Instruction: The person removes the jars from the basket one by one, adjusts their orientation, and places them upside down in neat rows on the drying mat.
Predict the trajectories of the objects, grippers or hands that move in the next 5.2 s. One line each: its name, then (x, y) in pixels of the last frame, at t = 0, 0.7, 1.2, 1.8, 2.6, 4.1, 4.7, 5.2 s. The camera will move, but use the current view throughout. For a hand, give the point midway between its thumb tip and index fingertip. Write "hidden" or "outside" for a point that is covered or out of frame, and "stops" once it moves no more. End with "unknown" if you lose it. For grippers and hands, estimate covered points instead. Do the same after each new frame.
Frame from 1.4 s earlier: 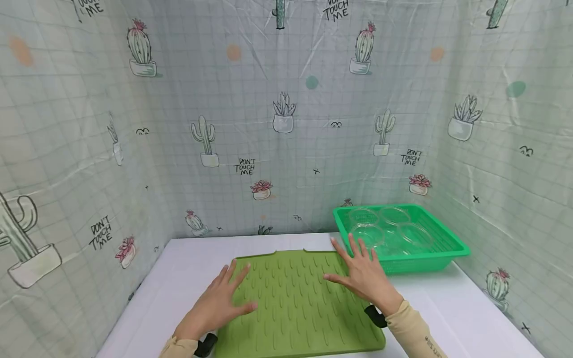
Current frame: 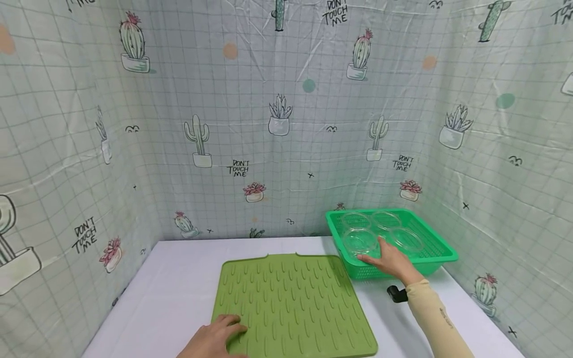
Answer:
clear plastic jar: (360, 247) (358, 245) (358, 244) (367, 236) (344, 229) (300, 266) (302, 266) (300, 262)
left hand: (251, 339) (252, 339) (251, 339) (253, 339) (253, 339) (293, 261) (290, 263) (281, 261)
right hand: (370, 245) (365, 244) (364, 242) (371, 231) (347, 226) (304, 266) (304, 270) (342, 228)

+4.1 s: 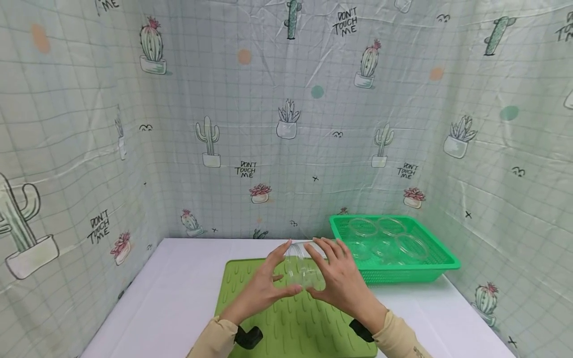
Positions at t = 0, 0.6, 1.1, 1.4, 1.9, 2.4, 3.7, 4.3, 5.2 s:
clear plastic jar: (305, 266) (306, 266) (304, 261) (305, 261) (302, 265) (300, 265) (265, 252) (254, 264) (250, 264)
left hand: (297, 261) (295, 262) (286, 261) (286, 263) (286, 265) (279, 267) (262, 337) stops
right hand: (308, 266) (309, 269) (347, 230) (334, 239) (325, 247) (322, 246) (272, 243) (254, 259) (262, 258)

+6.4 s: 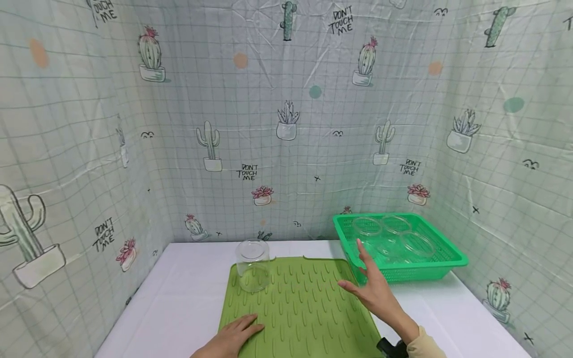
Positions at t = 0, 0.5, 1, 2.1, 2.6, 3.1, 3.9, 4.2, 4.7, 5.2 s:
clear plastic jar: (366, 237) (366, 237) (366, 237) (363, 236) (361, 235) (373, 234) (361, 230) (350, 226) (331, 230) (320, 245)
right hand: (351, 257) (379, 238) (376, 230) (370, 232) (368, 232) (375, 226) (362, 221) (354, 220) (337, 229) (322, 245)

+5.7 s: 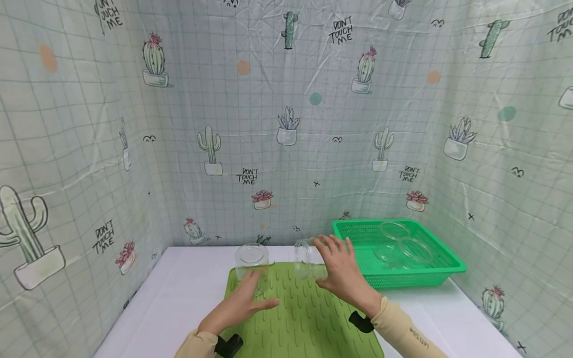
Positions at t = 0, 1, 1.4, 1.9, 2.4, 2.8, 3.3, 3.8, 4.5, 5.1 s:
clear plastic jar: (315, 259) (307, 271) (308, 270) (306, 269) (305, 269) (309, 261) (309, 260) (304, 268) stops
left hand: (277, 279) (298, 264) (293, 266) (291, 265) (289, 267) (284, 284) (274, 333) (272, 339) stops
right hand: (316, 260) (307, 273) (327, 238) (328, 249) (324, 251) (326, 245) (313, 248) (303, 257) (304, 255) (318, 248)

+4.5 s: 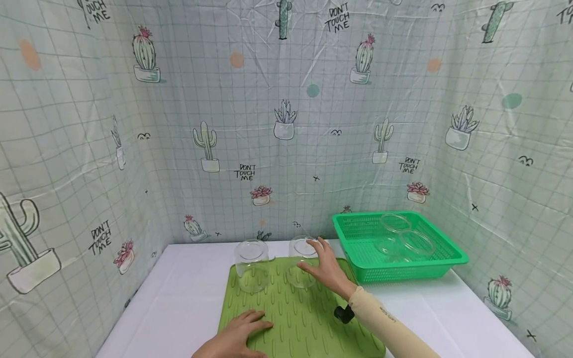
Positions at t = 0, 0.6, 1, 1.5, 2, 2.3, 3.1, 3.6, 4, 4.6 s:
clear plastic jar: (412, 250) (412, 250) (412, 250) (412, 250) (413, 249) (411, 247) (394, 244) (389, 237) (376, 227) (345, 237)
right hand: (304, 251) (318, 243) (355, 233) (407, 239) (414, 251) (415, 244) (394, 238) (394, 231) (378, 221) (342, 236)

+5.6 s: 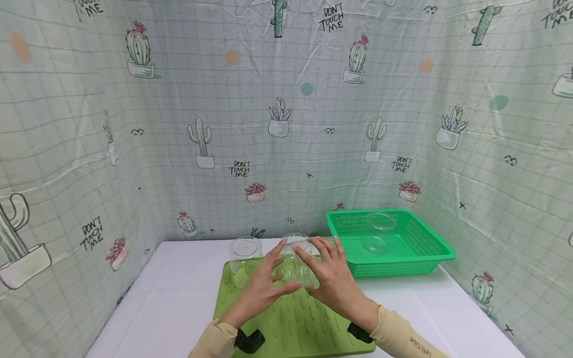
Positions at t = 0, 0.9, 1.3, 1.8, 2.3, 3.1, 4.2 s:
clear plastic jar: (304, 265) (301, 264) (301, 261) (297, 263) (291, 260) (256, 286) (248, 300)
left hand: (294, 258) (286, 261) (282, 260) (280, 263) (255, 285) (238, 327) (238, 325)
right hand: (302, 267) (316, 240) (333, 229) (318, 246) (310, 242) (258, 274) (251, 287)

